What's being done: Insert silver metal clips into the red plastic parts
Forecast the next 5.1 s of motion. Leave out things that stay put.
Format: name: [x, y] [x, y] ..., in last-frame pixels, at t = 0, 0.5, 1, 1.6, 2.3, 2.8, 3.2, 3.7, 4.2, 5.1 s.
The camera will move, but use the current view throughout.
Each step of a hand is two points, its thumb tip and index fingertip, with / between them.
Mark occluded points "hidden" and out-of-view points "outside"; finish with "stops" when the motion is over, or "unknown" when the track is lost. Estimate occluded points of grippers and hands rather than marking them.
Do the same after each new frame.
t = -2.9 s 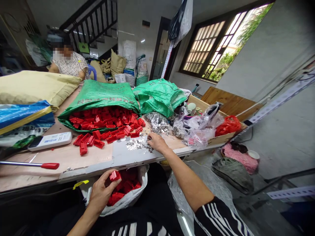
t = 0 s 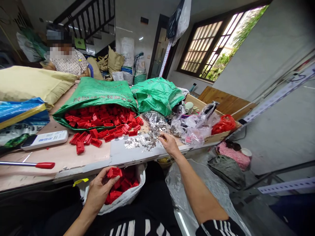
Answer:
red plastic part: [115, 172] [118, 169] [119, 175] [119, 173] [121, 178] [120, 178] [112, 169] [110, 167] [109, 164] [112, 163]
small yellow-handled screwdriver: [165, 138] [146, 162] [131, 171] [136, 165] [132, 168] [131, 170] [129, 163] [127, 156] [125, 150] [124, 165]
silver metal clip: [158, 138] [139, 163] hidden hidden hidden hidden hidden hidden hidden hidden
silver metal clip: hidden hidden hidden hidden hidden hidden hidden [126, 144] [120, 152] [119, 168]
left hand: [118, 175]/[117, 169] [119, 173]/[118, 165] [121, 176]/[121, 167] [120, 177]/[118, 168] [122, 180]/[124, 171] [122, 183]/[123, 173] [115, 171]/[113, 166] [112, 169]/[109, 160] [108, 163]/[107, 153] [113, 164]/[113, 153]
right hand: [160, 137]/[159, 138] [140, 163]/[141, 164] [128, 172]/[126, 172] [129, 169]/[130, 169] [125, 175]/[130, 171] [126, 180]/[129, 173] [129, 150]/[130, 151] [127, 146]/[127, 146] [123, 154]/[120, 154] [122, 169]/[118, 171]

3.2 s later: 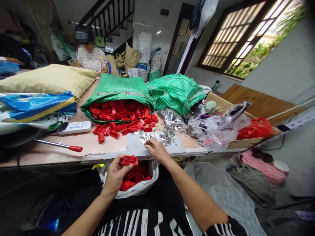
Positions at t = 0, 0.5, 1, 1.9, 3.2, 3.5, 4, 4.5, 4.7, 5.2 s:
red plastic part: [130, 161] [127, 159] [127, 156] [130, 156] [130, 149] [130, 149] [130, 152] [128, 152] [131, 156] [130, 158]
small yellow-handled screwdriver: [146, 158] [144, 151] [142, 145] [141, 159] [136, 154] [135, 153] [138, 153] [139, 156] stops
silver metal clip: hidden [141, 140] [137, 146] [136, 161] hidden hidden hidden hidden hidden hidden
left hand: [133, 163]/[130, 158] [129, 161]/[126, 153] [127, 155]/[125, 146] [131, 156]/[130, 147] [133, 154]/[135, 145] [133, 154]/[134, 144] [133, 156]/[134, 148] [133, 152]/[131, 146] [130, 152]/[128, 154] [128, 154]/[131, 155]
right hand: [145, 146]/[145, 147] [143, 142]/[142, 141] [140, 148]/[136, 148] [139, 162]/[135, 163] [139, 154]/[136, 154] [138, 154]/[135, 154] [140, 154]/[137, 152] [140, 159]/[135, 148] [138, 161]/[131, 152] [137, 159]/[132, 157]

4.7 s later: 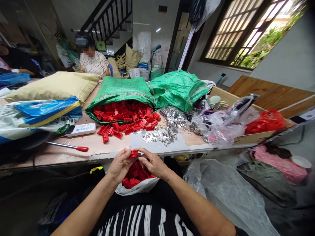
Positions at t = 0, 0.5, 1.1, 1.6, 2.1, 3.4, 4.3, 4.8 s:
red plastic part: [105, 138] [105, 138] [105, 138] hidden hidden [136, 158] [136, 160] [135, 162]
small yellow-handled screwdriver: [140, 155] [140, 155] hidden hidden [163, 142] [148, 159] stops
left hand: [132, 150]/[130, 152] [131, 153]/[133, 153] [117, 139]/[111, 132] [113, 139]/[110, 129] unknown
right hand: [140, 159]/[134, 151] [139, 157]/[135, 156] [163, 143]/[161, 142] [162, 144]/[162, 145] [157, 143]/[158, 143] [146, 160]/[145, 162] [145, 161]/[142, 163] [143, 161]/[141, 163]

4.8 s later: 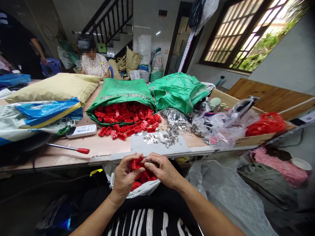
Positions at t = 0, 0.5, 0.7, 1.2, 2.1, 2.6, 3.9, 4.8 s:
red plastic part: [137, 164] [139, 166] [140, 165] [141, 172] [140, 168] [141, 169] [132, 164] [133, 163]
left hand: [142, 168]/[139, 158] [143, 170]/[140, 159] [144, 169]/[141, 159] [147, 175]/[146, 165] [147, 172]/[143, 163] [146, 174]/[143, 165] [138, 166]/[134, 159] [139, 164]/[135, 157]
right hand: [145, 163]/[143, 165] [144, 163]/[148, 163] [145, 164]/[149, 163] [146, 169]/[150, 165] [146, 169]/[146, 164] [148, 174]/[144, 165] [152, 138]/[150, 138] [151, 137]/[150, 137]

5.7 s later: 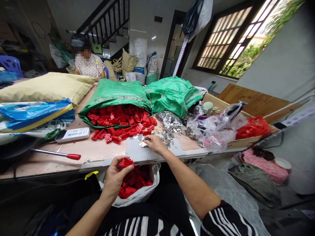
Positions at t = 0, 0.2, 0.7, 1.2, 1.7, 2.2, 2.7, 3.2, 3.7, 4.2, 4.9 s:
red plastic part: [126, 163] [127, 160] [132, 161] [132, 161] [134, 162] [135, 162] [133, 155] stops
small yellow-handled screwdriver: [146, 138] [148, 140] [144, 154] [145, 156] [147, 155] [145, 157] [140, 158] stops
silver metal clip: [142, 141] [142, 145] [138, 159] hidden hidden hidden hidden hidden hidden hidden hidden
left hand: [132, 166]/[127, 158] [133, 163]/[127, 155] [137, 165]/[133, 156] [138, 165]/[133, 155] [138, 167]/[135, 156] [140, 166]/[137, 158] [135, 161]/[137, 151] stops
right hand: [144, 141]/[143, 142] [142, 145]/[143, 145] [137, 158]/[141, 160] [138, 160]/[143, 161] [141, 159]/[144, 161] [140, 161]/[142, 160] [142, 160]/[140, 159] [143, 162]/[141, 162] [141, 160]/[139, 161] [141, 161]/[140, 161] [140, 160]/[137, 159]

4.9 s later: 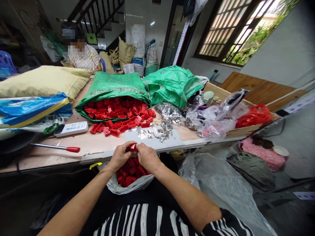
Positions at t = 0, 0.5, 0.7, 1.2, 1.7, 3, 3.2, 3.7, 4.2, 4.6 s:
red plastic part: [133, 147] [129, 148] [128, 149] [131, 154] [131, 155] hidden hidden hidden hidden hidden
red plastic part: hidden hidden hidden hidden hidden [144, 124] [136, 139] [134, 156] [136, 156] [137, 155]
small yellow-handled screwdriver: [139, 151] [140, 151] [139, 152] [139, 152] [139, 152] hidden hidden [167, 141] [164, 143] [160, 144]
silver metal clip: hidden hidden hidden hidden hidden hidden hidden hidden [160, 139] [154, 144]
left hand: [134, 152]/[136, 143] [133, 152]/[133, 146] [134, 151]/[132, 144] [128, 149]/[132, 149] [128, 150]/[132, 149] [132, 155]/[131, 156] [133, 155]/[128, 144] [138, 159]/[135, 152] [139, 160]/[135, 152] [141, 159]/[137, 151]
right hand: [139, 151]/[137, 150] [142, 151]/[139, 150] [143, 152]/[139, 147] [138, 157]/[132, 150] [137, 156]/[133, 151] [148, 129]/[144, 125] [142, 142]/[137, 139] [162, 143]/[160, 142] [162, 141]/[161, 141] [155, 145]/[155, 145]

